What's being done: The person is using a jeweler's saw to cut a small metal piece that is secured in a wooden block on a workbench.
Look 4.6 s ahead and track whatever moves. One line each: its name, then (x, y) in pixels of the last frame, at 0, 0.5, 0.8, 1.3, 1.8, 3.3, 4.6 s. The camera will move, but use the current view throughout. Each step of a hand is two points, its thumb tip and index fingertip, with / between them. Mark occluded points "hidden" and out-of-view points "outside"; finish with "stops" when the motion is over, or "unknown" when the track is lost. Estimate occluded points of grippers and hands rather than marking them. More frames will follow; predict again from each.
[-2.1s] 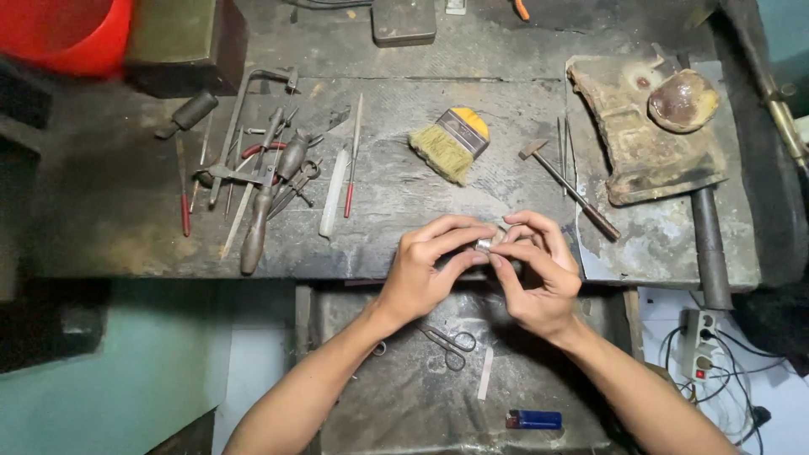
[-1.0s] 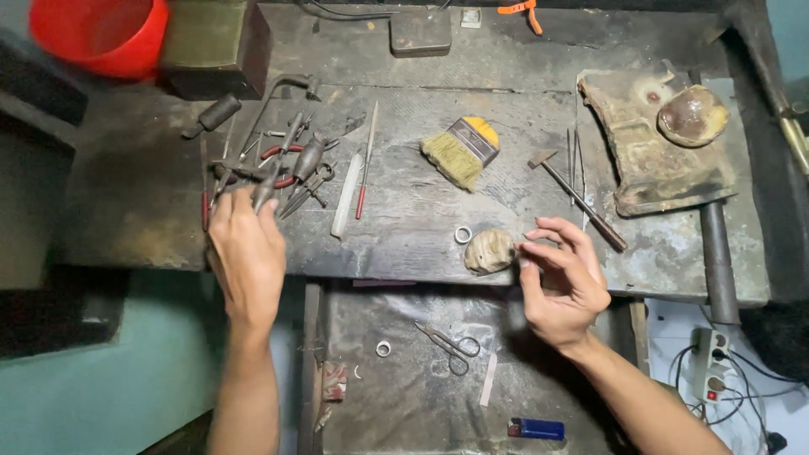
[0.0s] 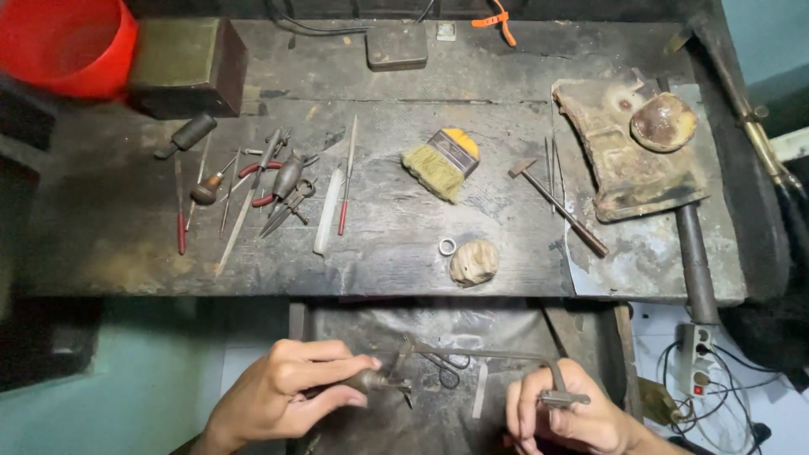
jeweler's saw with wooden handle: (461, 363) (451, 379) (453, 373) (452, 353) (474, 330) (528, 317) (523, 307)
small silver ring: (447, 246) (447, 246) (447, 246) (447, 246) (447, 246) (455, 266) (455, 266)
left hand: (364, 398)/(377, 367) (361, 403)/(376, 374) (366, 398)/(379, 367) (364, 381)/(381, 350) (402, 386)/(410, 355) (454, 280)/(457, 259) (451, 278)/(459, 254)
right hand: (551, 420)/(527, 436) (525, 453)/outside (540, 441)/outside (532, 406)/(536, 444) (536, 354)/(526, 341) (525, 389)/(513, 340) (523, 377)/(513, 330)

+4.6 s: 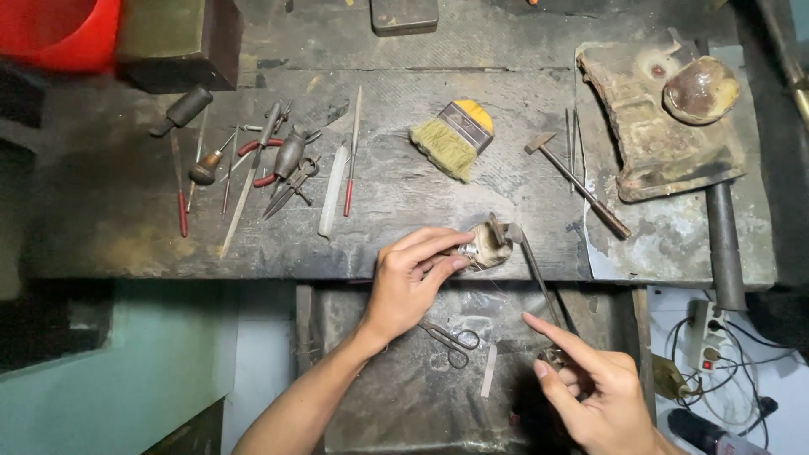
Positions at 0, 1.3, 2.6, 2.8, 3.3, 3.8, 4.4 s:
jeweler's saw with wooden handle: (541, 294) (542, 294) (543, 287) (543, 289) (555, 310) (554, 312) (556, 317)
small silver ring: (468, 250) (469, 252) (468, 260) (470, 263) (480, 278) (485, 282) (485, 291)
left hand: (464, 262)/(472, 237) (463, 263)/(471, 239) (470, 268)/(477, 251) (471, 273)/(480, 256) (475, 285)/(479, 263) (482, 289)/(483, 279) (481, 294)/(478, 282)
right hand: (537, 364)/(528, 316) (538, 365)/(528, 317) (535, 362)/(529, 314) (537, 364)/(527, 316) (542, 387)/(533, 338) (544, 388)/(537, 337) (545, 399)/(532, 344)

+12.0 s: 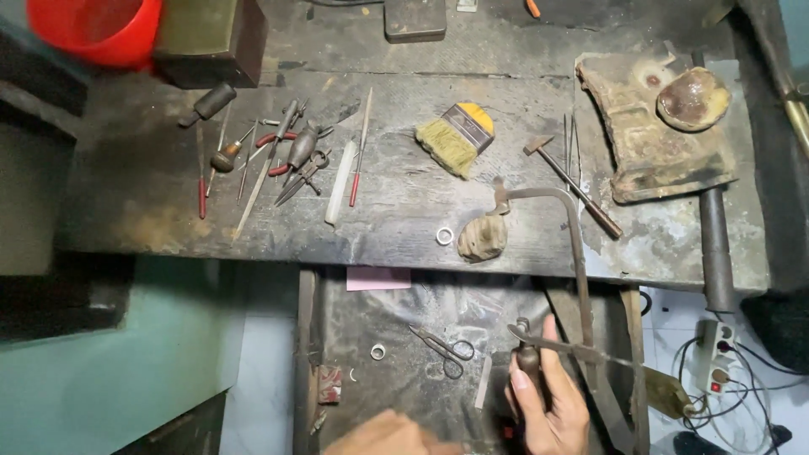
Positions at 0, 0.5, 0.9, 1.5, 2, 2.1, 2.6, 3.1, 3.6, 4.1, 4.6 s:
jeweler's saw with wooden handle: (562, 297) (529, 282) (472, 284) (460, 294) (455, 304) (511, 292) (570, 261) (571, 263) (499, 274) (509, 263) (480, 271)
white wax candle: (340, 182) (329, 171) (453, 269) (446, 269) (410, 244) (383, 221) (332, 184) stops
right hand: (518, 375)/(552, 324) (505, 353)/(528, 321) (480, 350)/(494, 320) (469, 356)/(480, 329) (475, 364)/(487, 340) (497, 357)/(515, 337) (543, 331)/(565, 302) (535, 342)/(561, 305) (502, 342)/(515, 307) (503, 331)/(517, 307) (499, 327)/(498, 298)

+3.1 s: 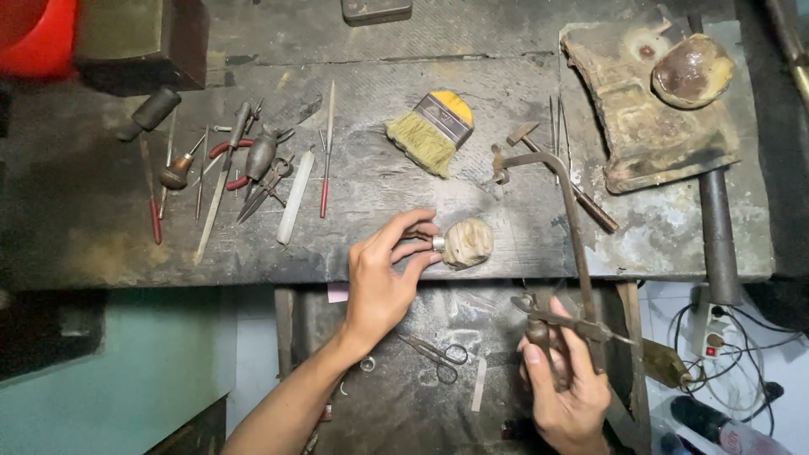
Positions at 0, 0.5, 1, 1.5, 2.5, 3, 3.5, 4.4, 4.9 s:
jeweler's saw with wooden handle: (565, 263) (488, 280) (499, 267) (467, 279) (430, 268) (427, 268) (427, 269) (479, 280) (454, 273)
left hand: (438, 252)/(434, 214) (446, 255)/(447, 238) (437, 253)/(441, 238) (443, 254)/(441, 242) (431, 254)/(437, 242) (428, 253)/(435, 241) (426, 254)/(435, 246) (436, 250)/(434, 239) (447, 262)/(437, 250)
right hand: (530, 351)/(556, 308) (495, 354)/(508, 317) (496, 340)/(510, 314) (492, 339)/(489, 309) (465, 322)/(465, 295) (465, 322)/(463, 295) (467, 326)/(465, 296) (510, 342)/(506, 316) (486, 336)/(484, 307)

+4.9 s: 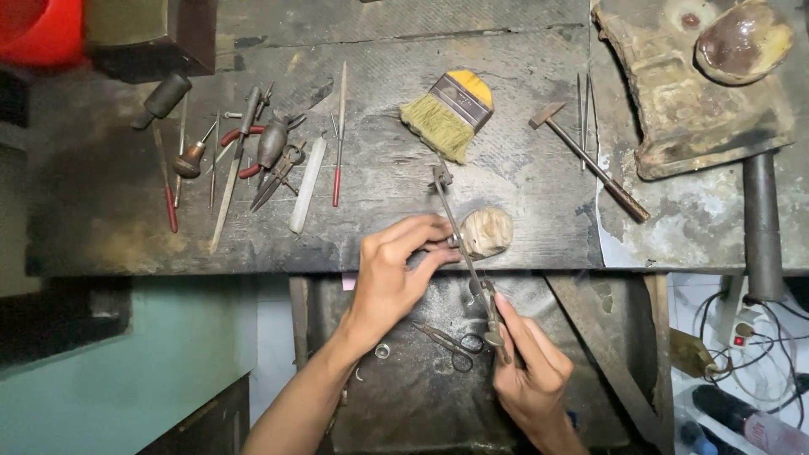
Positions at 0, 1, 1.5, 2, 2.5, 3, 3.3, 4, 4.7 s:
jeweler's saw with wooden handle: (469, 263) (444, 257) (443, 259) (451, 269) (530, 269) (523, 261) (484, 259) (445, 257) (441, 264)
left hand: (461, 252)/(451, 239) (435, 243)/(448, 233) (438, 242)/(449, 230) (432, 240)/(445, 235) (443, 242)/(438, 221) (447, 243)/(447, 229) (444, 243)/(445, 229) (443, 244)/(448, 233) (435, 243)/(446, 231)
right hand: (501, 328)/(500, 298) (484, 316)/(481, 289) (482, 316)/(480, 289) (490, 328)/(485, 301) (526, 336)/(535, 313) (521, 333)/(528, 311) (501, 330)/(505, 305) (483, 316)/(478, 289) (479, 323)/(476, 296)

